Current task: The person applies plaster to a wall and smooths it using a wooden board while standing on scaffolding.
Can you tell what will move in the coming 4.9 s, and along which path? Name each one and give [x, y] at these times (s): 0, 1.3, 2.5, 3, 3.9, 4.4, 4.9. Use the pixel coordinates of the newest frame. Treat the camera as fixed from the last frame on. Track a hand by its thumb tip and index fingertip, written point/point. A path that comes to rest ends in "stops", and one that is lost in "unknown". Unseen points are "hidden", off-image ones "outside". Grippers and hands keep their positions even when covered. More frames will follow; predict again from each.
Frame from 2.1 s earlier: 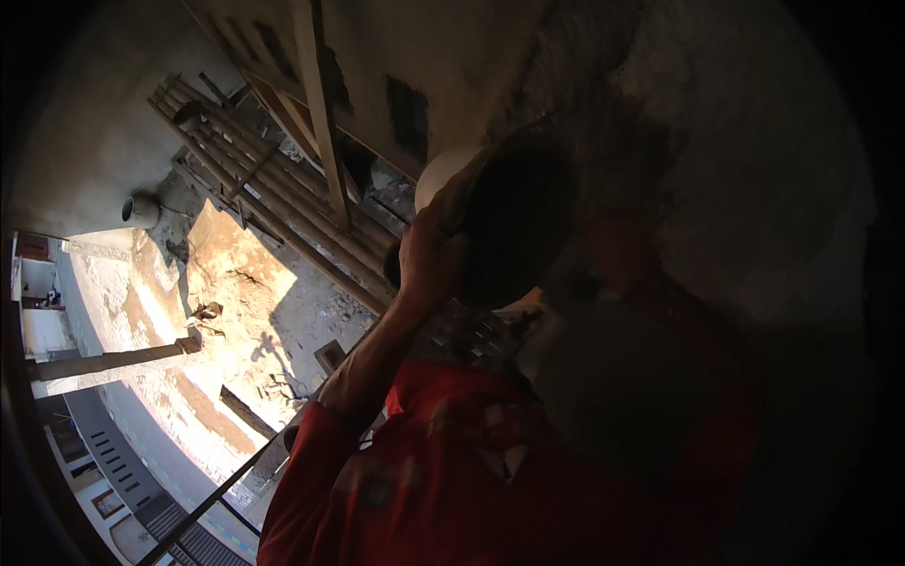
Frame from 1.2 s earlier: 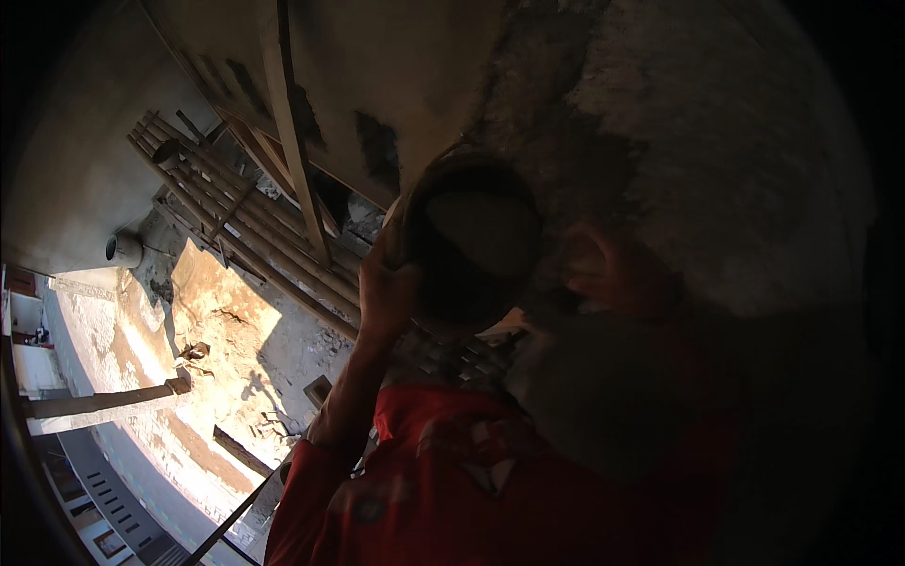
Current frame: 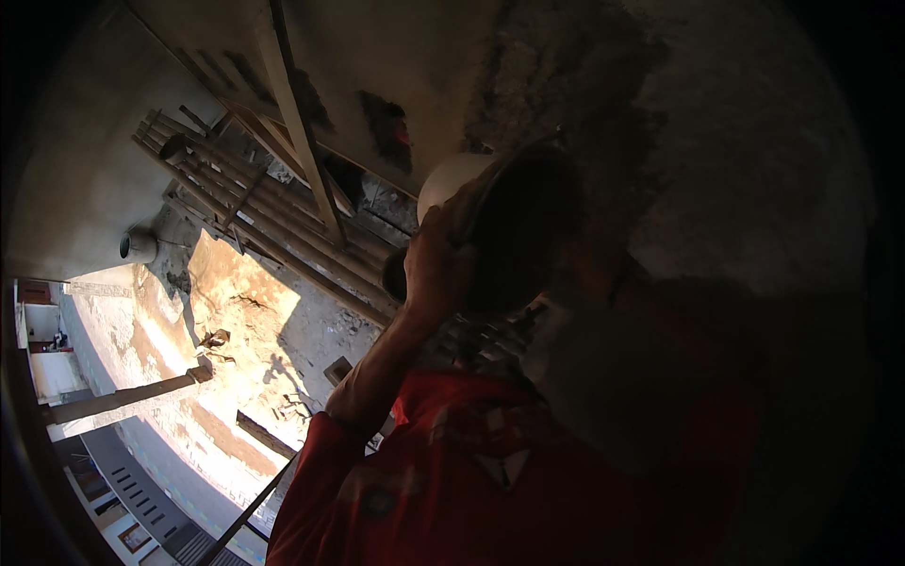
white plaster bucket: [505, 226] [452, 216] [505, 198] [441, 188] [519, 206] [530, 198] [462, 198]
metal plastering trowel: hidden outside [547, 212] [545, 51] [562, 212] [554, 217] [575, 127]
left hand: [468, 248]/[467, 187] [402, 255]/[395, 199] [441, 221]/[435, 168] [381, 227]/[368, 171] [475, 233]/[473, 163] [470, 226]/[462, 170] [411, 222]/[403, 171]
right hand: [559, 270]/[554, 250] [720, 51]/[739, 32] [593, 246]/[589, 214] [717, 122]/[683, 62] [588, 235]/[582, 219] [570, 263]/[568, 233] [695, 190]/[685, 116]

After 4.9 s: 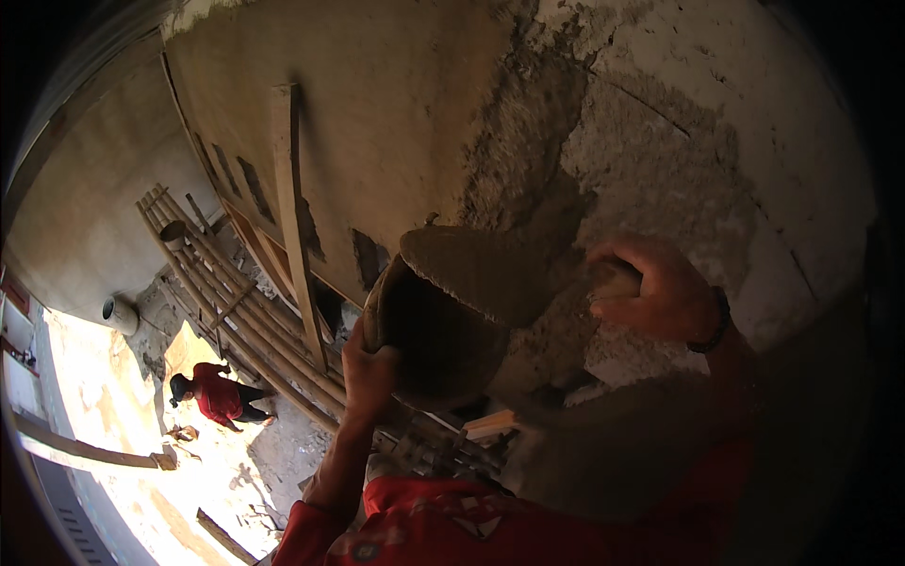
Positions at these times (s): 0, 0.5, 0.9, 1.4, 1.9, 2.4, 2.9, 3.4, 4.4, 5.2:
white plaster bucket: [431, 333] [429, 334] [459, 337] [488, 332] [486, 337] [458, 365] [487, 375] [521, 366] [488, 369] [458, 366]
metal plastering trowel: [509, 277] [662, 27] [525, 340] [519, 341] [513, 343] [542, 358] [584, 347] [569, 356] [536, 375] [526, 394]
left hand: [391, 351]/[385, 309] [384, 362]/[378, 318] [423, 357]/[413, 314] [462, 372]/[474, 317] [441, 364]/[429, 316] [409, 396]/[401, 350] [444, 404]/[445, 356] [488, 401]/[496, 352] [440, 406]/[436, 376] [424, 408]/[407, 370]
right hand: [600, 306]/[591, 253] [704, 70]/[708, 51] [575, 346]/[566, 325] [517, 391]/[510, 371] [552, 373]/[549, 344] [640, 371]/[628, 332] [620, 374]/[616, 339] [557, 389]/[552, 375] [592, 405]/[588, 370] [575, 409]/[565, 382]

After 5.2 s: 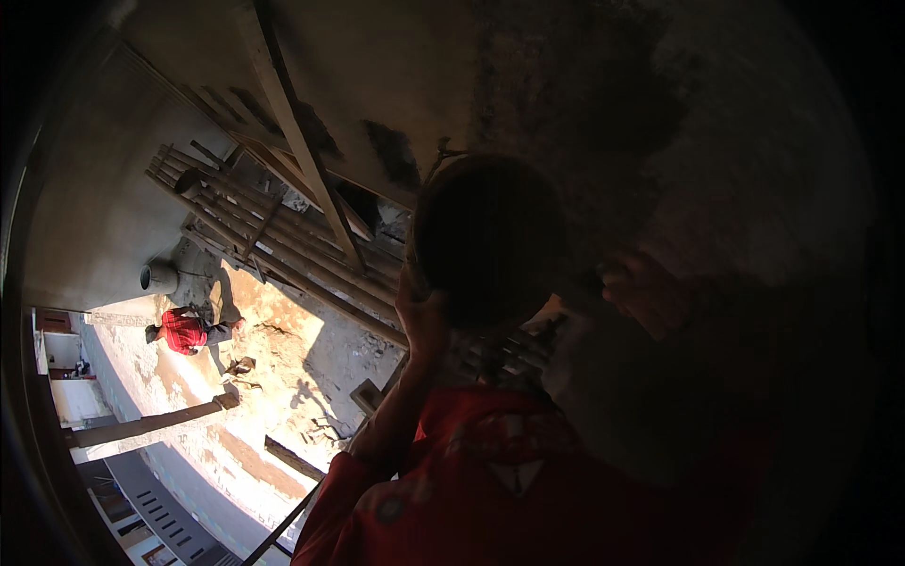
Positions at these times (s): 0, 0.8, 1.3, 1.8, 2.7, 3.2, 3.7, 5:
white plaster bucket: [485, 242] [456, 216] [475, 236] [482, 243] [421, 230] [437, 203] [510, 211] [448, 198]
metal plastering trowel: [566, 275] hidden hidden hidden hidden hidden hidden [536, 162]
left hand: [449, 294]/[428, 252] [405, 276]/[390, 239] [426, 281]/[414, 241] [441, 287]/[422, 242] [392, 272]/[374, 232] [395, 242]/[384, 198] [466, 250]/[471, 187] [395, 246]/[384, 204]
right hand: [622, 295]/[610, 262] [507, 282]/[487, 253] [540, 281]/[520, 249] [585, 283]/[577, 238] [479, 315]/[481, 305] [484, 276]/[482, 254] [586, 260]/[582, 234] [714, 228]/[683, 140]

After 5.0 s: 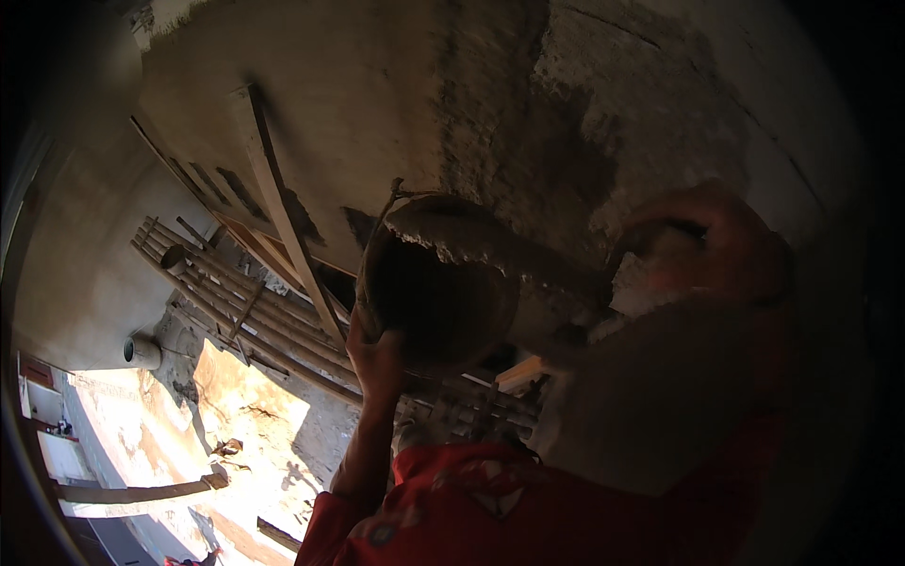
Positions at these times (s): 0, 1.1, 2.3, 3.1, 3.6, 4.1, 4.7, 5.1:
white plaster bucket: [437, 286] [454, 288] [482, 295] [497, 289] [502, 287] [450, 285] [445, 294] [451, 286]
metal plastering trowel: [516, 255] [469, 315] hidden hidden [520, 319] [514, 278] [690, 15] [564, 219]
left hand: [396, 331]/[382, 295] [430, 351]/[391, 313] [444, 340]/[420, 295] [470, 342]/[466, 290] [462, 334]/[439, 286] [415, 332]/[396, 296] [407, 340]/[390, 308] [418, 337]/[401, 308]
right hand: [655, 278]/[625, 216] [473, 330]/[470, 330] [531, 338]/[516, 317] [540, 340]/[533, 318] [526, 353]/[521, 325] [586, 318]/[582, 277] [736, 56]/[735, 36] [603, 259]/[598, 229]

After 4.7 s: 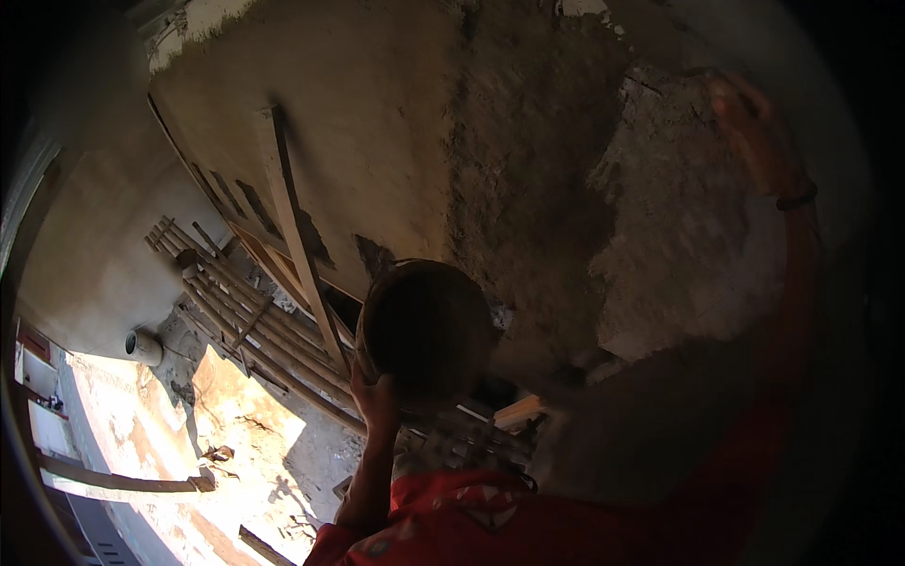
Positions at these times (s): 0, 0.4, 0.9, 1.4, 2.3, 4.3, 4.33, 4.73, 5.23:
white plaster bucket: [426, 335] [432, 328] [421, 306] [417, 323] [430, 319] [445, 313] [445, 313] [435, 309] [431, 309]
metal plastering trowel: [672, 59] [542, 267] [432, 330] hidden hidden hidden hidden hidden hidden
left hand: [387, 377]/[373, 346] [398, 375]/[383, 346] [403, 369]/[370, 340] [370, 365]/[359, 329] [386, 364]/[365, 321] [424, 369]/[390, 331] [423, 368]/[391, 330] [410, 362]/[383, 324] [399, 360]/[372, 323]
right hand: [715, 99]/[717, 77] [577, 306]/[576, 276] [426, 346]/[423, 339] [476, 346]/[451, 328] [492, 350]/[465, 320] [524, 344]/[516, 319] [520, 340]/[512, 317] [486, 362]/[478, 344] [491, 353]/[479, 334]

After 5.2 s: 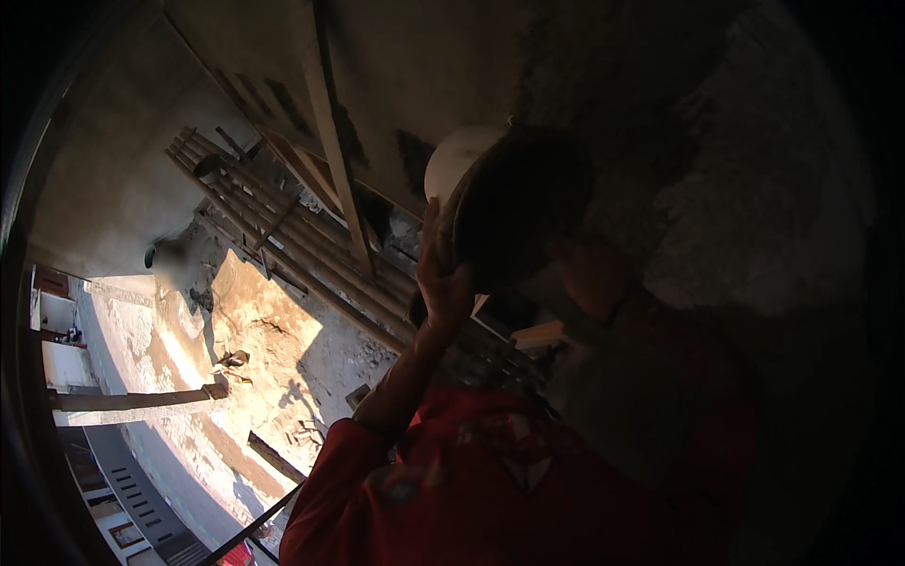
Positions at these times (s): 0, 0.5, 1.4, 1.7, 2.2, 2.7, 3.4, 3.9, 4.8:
white plaster bucket: [511, 204] [506, 197] [473, 200] [458, 207] [462, 231] [465, 235] [463, 202] [465, 216] [462, 187]
metal plastering trowel: hidden hidden [547, 187] [614, 122] hidden [568, 263] [488, 217] [504, 224] [536, 237]
left hand: [465, 256]/[440, 210] [463, 261]/[443, 216] [436, 249]/[418, 213] [417, 257]/[396, 223] [416, 283]/[398, 249] [428, 286]/[408, 254] [427, 268]/[405, 232] [414, 259]/[396, 205] [419, 252]/[391, 215]
right hand: [564, 267]/[554, 243] [562, 238]/[555, 218] [634, 242]/[629, 200] [719, 215]/[716, 140] unknown

